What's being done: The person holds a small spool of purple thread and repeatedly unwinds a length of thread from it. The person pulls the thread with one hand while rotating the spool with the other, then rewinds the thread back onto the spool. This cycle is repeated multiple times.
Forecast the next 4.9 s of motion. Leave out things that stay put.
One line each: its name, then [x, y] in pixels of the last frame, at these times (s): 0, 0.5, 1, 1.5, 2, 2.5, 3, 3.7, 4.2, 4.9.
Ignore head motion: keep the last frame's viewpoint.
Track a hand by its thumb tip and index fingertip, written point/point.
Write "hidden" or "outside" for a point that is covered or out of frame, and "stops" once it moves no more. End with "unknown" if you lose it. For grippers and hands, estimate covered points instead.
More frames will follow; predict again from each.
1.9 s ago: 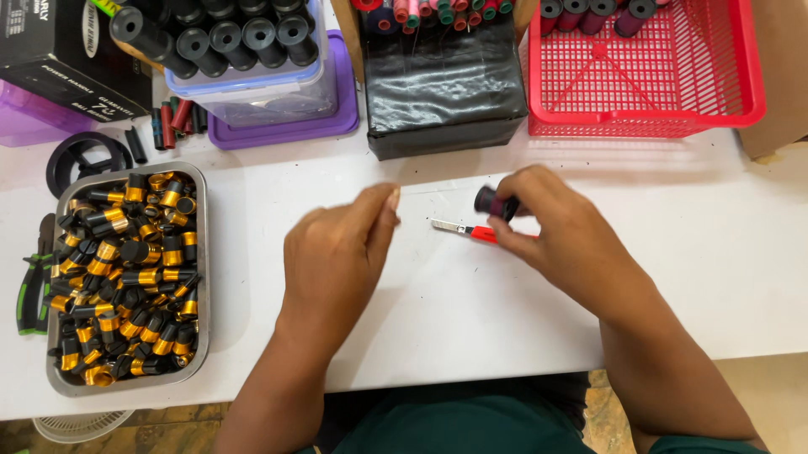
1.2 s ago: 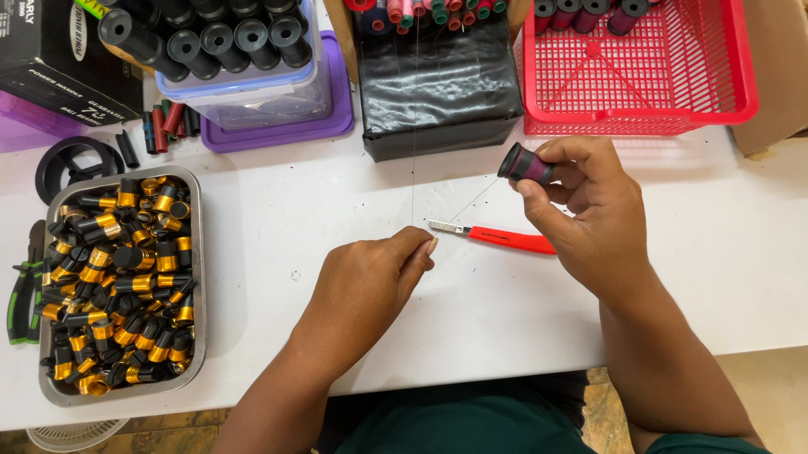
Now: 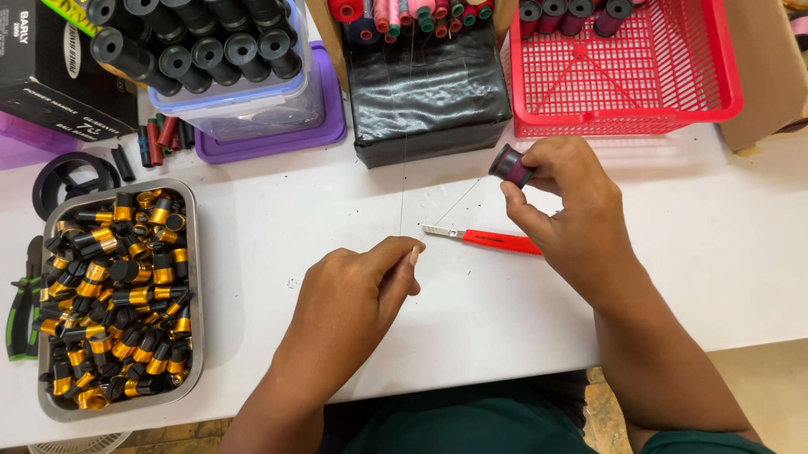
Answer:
black spool with purple thread: [514, 166] [513, 182] [469, 281] [514, 171] [510, 204] [469, 288] [516, 167] [488, 297] [486, 210] [526, 167]
thin strand of thread: [420, 240] [424, 233] [380, 201] [415, 242] [423, 234] [383, 204] [428, 240] [414, 225] [393, 211] [434, 242]
left hand: [410, 258]/[417, 263] [416, 249]/[418, 251] [364, 193]/[375, 175] [400, 264]/[406, 262] [417, 246]/[422, 246] [369, 198]/[379, 186] [415, 257]/[425, 256] [403, 228]/[412, 216] [387, 223]/[391, 229] [425, 257]/[426, 260]
right hand: [511, 186]/[525, 160] [520, 200]/[531, 175] [476, 296]/[475, 284] [511, 190]/[526, 167] [525, 209]/[524, 191] [480, 301]/[474, 291] [513, 187]/[530, 164] [507, 306]/[493, 281] [481, 226]/[487, 206] [532, 181]/[546, 159]

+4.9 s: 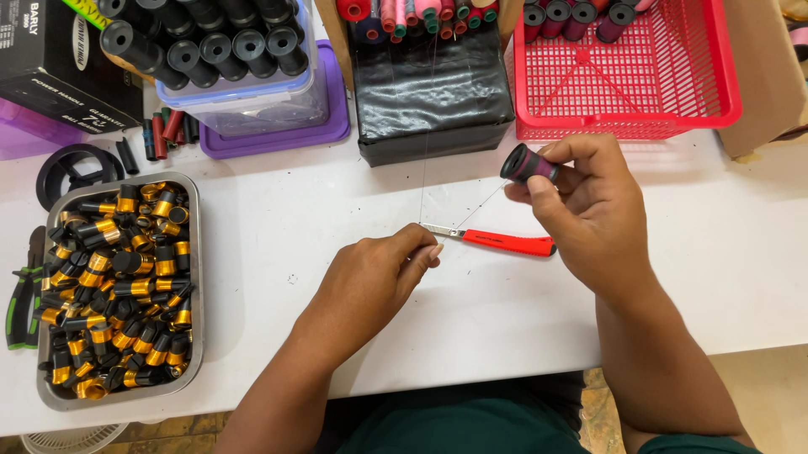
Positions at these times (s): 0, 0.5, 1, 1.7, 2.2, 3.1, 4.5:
black spool with purple thread: [530, 168] [507, 262] [492, 200] [533, 171] [496, 333] [538, 157] [524, 164]
thin strand of thread: [438, 240] [419, 217] [401, 208] [431, 236] [394, 202] [430, 251] [405, 233]
left hand: [428, 254]/[429, 258] [415, 222]/[411, 219] [392, 221]/[394, 226] [421, 249]/[421, 250] [384, 195]/[390, 189] [421, 261]/[424, 260] [395, 250]/[390, 264]
right hand: [536, 181]/[550, 160] [529, 264]/[513, 245] [485, 213]/[498, 195] [541, 184]/[555, 163] [511, 343]/[499, 321] [535, 177]/[559, 153] [519, 182]/[539, 159]

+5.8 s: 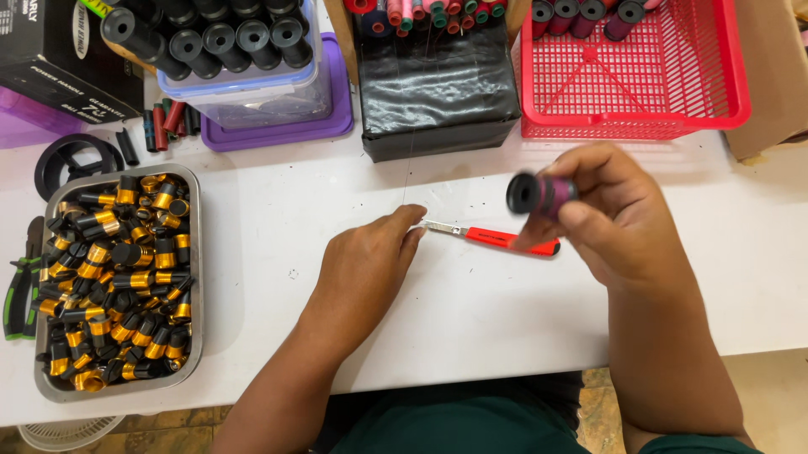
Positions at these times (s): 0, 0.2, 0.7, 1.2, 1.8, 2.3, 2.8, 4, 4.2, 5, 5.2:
black spool with purple thread: [540, 195] [502, 311] [504, 192] [548, 158] [555, 184] [479, 292] [540, 149] [528, 161] [544, 153] [595, 132] [588, 143]
thin strand of thread: [423, 221] [409, 210] [403, 232] [432, 256] [424, 223] [372, 171] [399, 224] [346, 166] [379, 193] [433, 221] [430, 214]
left hand: [415, 234]/[417, 220] [401, 205]/[405, 193] [385, 262]/[394, 247] [417, 271]/[417, 271] [412, 236]/[410, 242] [359, 163]/[367, 150] [388, 239]/[387, 249] [323, 185]/[351, 184] [356, 201]/[381, 212] [423, 230]/[426, 236] [418, 223]/[422, 229]
right hand: [565, 210]/[555, 178] [521, 312]/[495, 292] [505, 211]/[509, 183] [543, 186]/[575, 152] [573, 199]/[578, 167] [507, 303]/[488, 298] [536, 176]/[555, 148] [543, 178]/[538, 163] [552, 174]/[555, 149] [599, 153]/[630, 132] [606, 155]/[618, 138]

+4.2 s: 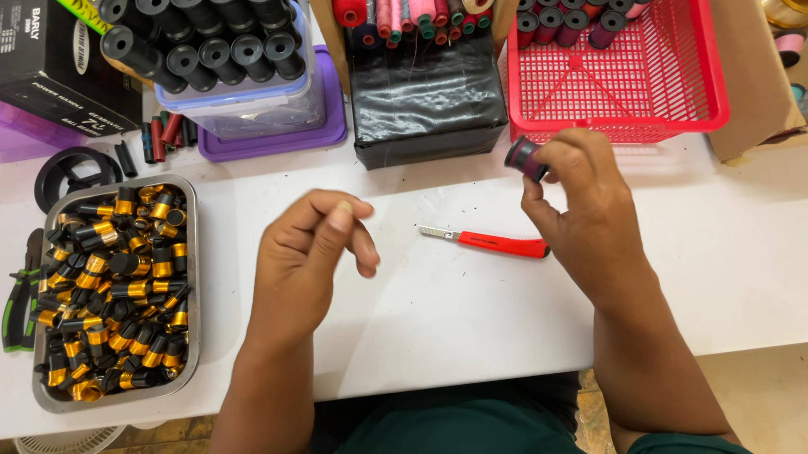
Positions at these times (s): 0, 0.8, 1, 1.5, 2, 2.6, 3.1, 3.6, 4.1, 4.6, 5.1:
black spool with purple thread: [528, 159] [575, 137] [568, 148] [508, 307] [504, 178] [536, 156] [502, 233] [476, 216] [511, 171] [518, 163] [526, 160]
thin strand of thread: [369, 201] [423, 226] [419, 220] [400, 199] [397, 220] [407, 234] [407, 216] [399, 210] [412, 231] [415, 227] [431, 234]
left hand: [345, 208]/[370, 219] [413, 236]/[417, 241] [409, 229]/[413, 235] [394, 197]/[395, 198] [387, 237]/[390, 241] [391, 248]/[398, 251] [398, 217]/[399, 222] [381, 222]/[390, 216] [397, 254]/[407, 244] [401, 248]/[411, 239] [419, 250]/[425, 246]
right hand: [537, 178]/[537, 155] [580, 157]/[608, 136] [586, 159]/[597, 143] [529, 323]/[505, 286] [503, 205]/[517, 179] [529, 184]/[565, 156] [524, 252]/[520, 218] [483, 242]/[487, 217] [512, 195]/[530, 171] [518, 186]/[534, 161] [527, 179]/[520, 137]

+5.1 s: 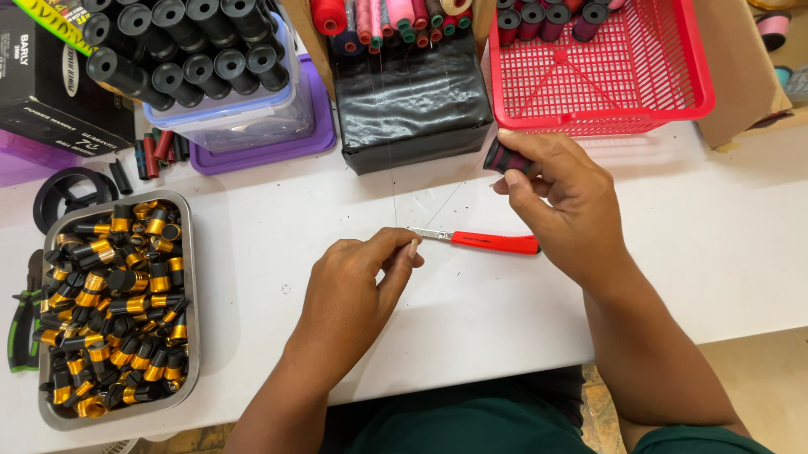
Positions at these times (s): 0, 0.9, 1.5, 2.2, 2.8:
thin strand of thread: [419, 236] [414, 224] [431, 235] [438, 238] [444, 237]
left hand: [409, 251]/[414, 247] [404, 243]/[422, 236] [425, 252]/[438, 247] [432, 255]/[444, 252] [437, 254]/[456, 248]
right hand: [512, 176]/[503, 135] [501, 173]/[501, 130] [509, 165]/[507, 130] [510, 159]/[501, 129] [497, 164]/[498, 129]

